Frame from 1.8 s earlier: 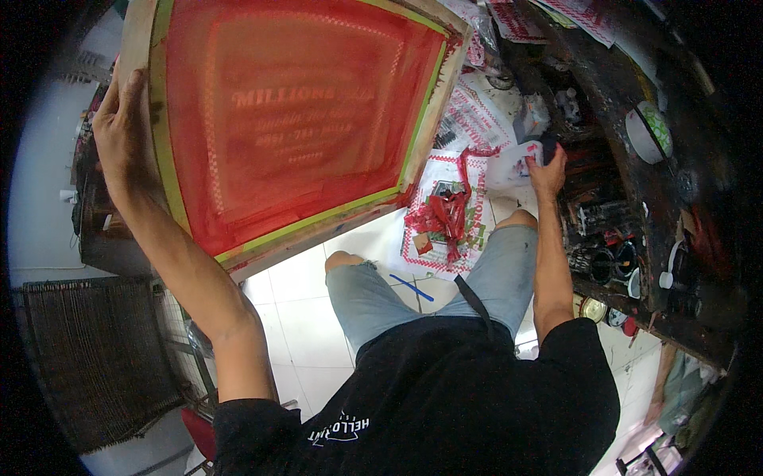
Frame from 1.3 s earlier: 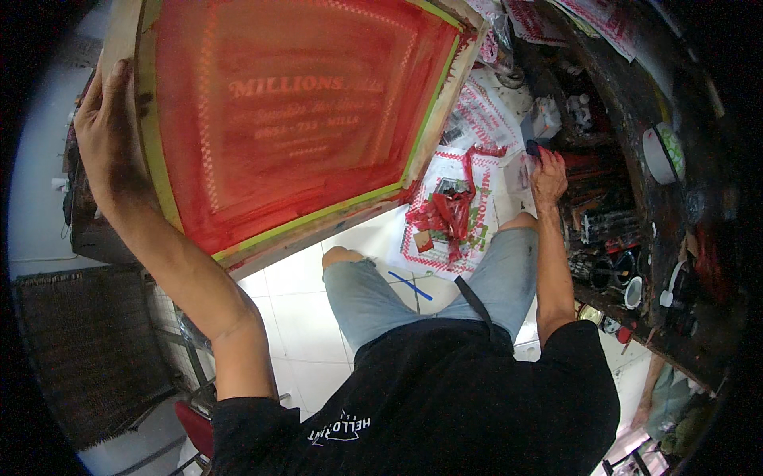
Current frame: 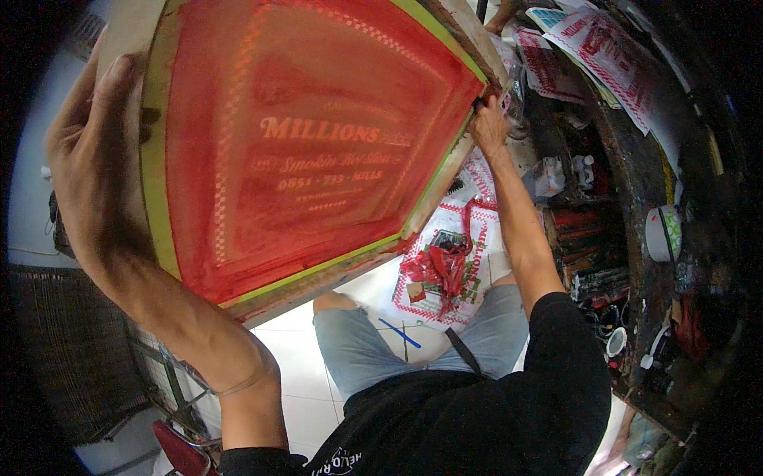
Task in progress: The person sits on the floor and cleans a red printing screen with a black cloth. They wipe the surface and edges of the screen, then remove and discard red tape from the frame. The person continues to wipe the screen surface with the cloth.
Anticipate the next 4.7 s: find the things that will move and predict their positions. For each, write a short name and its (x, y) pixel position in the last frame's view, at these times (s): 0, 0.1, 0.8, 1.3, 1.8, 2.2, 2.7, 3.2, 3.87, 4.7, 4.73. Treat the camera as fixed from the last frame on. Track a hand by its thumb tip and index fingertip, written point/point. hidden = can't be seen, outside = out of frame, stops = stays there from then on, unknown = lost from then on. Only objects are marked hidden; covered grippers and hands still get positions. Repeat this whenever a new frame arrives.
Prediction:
red printing screen with wooden frame: (316, 149) (319, 146) (320, 152) (301, 157) (299, 154) (294, 152) (291, 152) (287, 154) (275, 158) (270, 170) (264, 172)
black cloth: (479, 104) (471, 110) (489, 131) (461, 110) (457, 112) (483, 81) (455, 114) (443, 142) (462, 85) (428, 171) (425, 177)
left hand: (127, 57)/(129, 35) (135, 52)/(136, 30) (126, 62)/(126, 39) (111, 87)/(112, 67) (110, 94)/(110, 78) (115, 87)/(116, 70) (117, 91)/(125, 80) (116, 103)/(117, 88) (108, 117)/(107, 100) (107, 129)/(119, 96) (104, 134)/(118, 95)
right hand: (477, 113)/(478, 105) (472, 119)/(472, 115) (500, 134)/(499, 122) (468, 113)/(470, 105) (456, 116)/(464, 111) (474, 91)/(481, 86) (453, 128)/(457, 122) (442, 141)/(441, 137) (447, 86)/(451, 87) (423, 181)/(428, 172) (421, 188)/(426, 179)

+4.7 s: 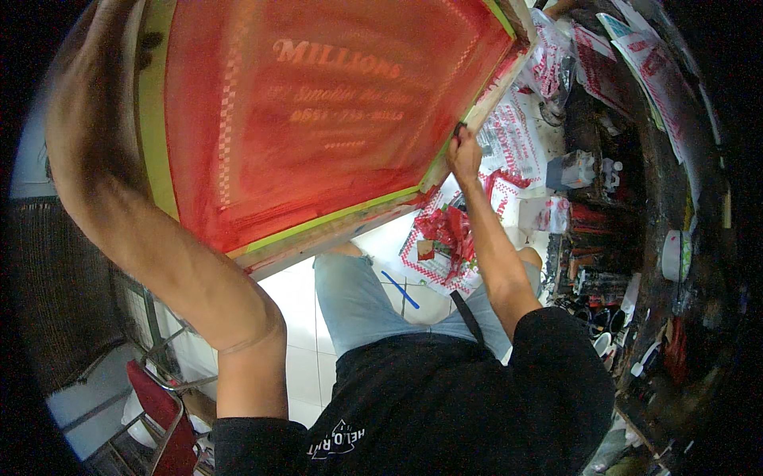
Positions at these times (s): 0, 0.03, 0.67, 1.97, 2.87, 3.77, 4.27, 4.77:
red printing screen with wooden frame: (337, 83) (335, 83) (332, 82) hidden (363, 87) (356, 82) (361, 85) (354, 82)
black cloth: (459, 129) (455, 134) (418, 187) (544, 203) (572, 208) (551, 214) stops
white plastic bottle with red stains: (546, 214) (546, 214) (546, 214) hidden (539, 211) (514, 196) (510, 198) (508, 199)
right hand: (453, 137)/(459, 130) (449, 144)/(455, 136) (416, 195)/(418, 194) (546, 204)/(552, 188) (556, 209)/(581, 196) (545, 219)/(548, 206) stops

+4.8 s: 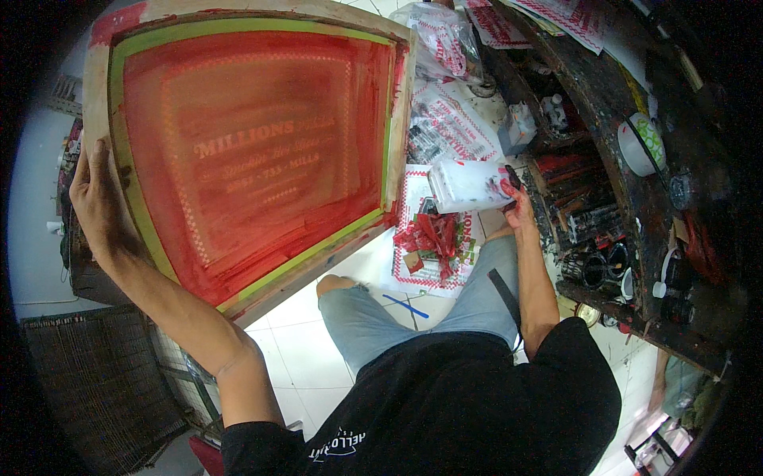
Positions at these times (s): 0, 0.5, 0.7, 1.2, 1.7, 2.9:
black cloth: (513, 181) (542, 170) (524, 165) (468, 116) (394, 49) (375, 89)
white plastic bottle with red stains: (471, 186) (496, 177) (513, 180) (523, 175) stops
left hand: (97, 141)/(103, 131) (99, 146)/(100, 136) (99, 144)/(101, 132) (101, 140)/(94, 135) (99, 147)/(93, 139) (96, 154)/(93, 145)
right hand: (509, 189)/(509, 174) (526, 173)/(544, 155) (518, 176)/(533, 150) (465, 119)/(471, 104) (392, 63)/(395, 53) (384, 92)/(383, 80)

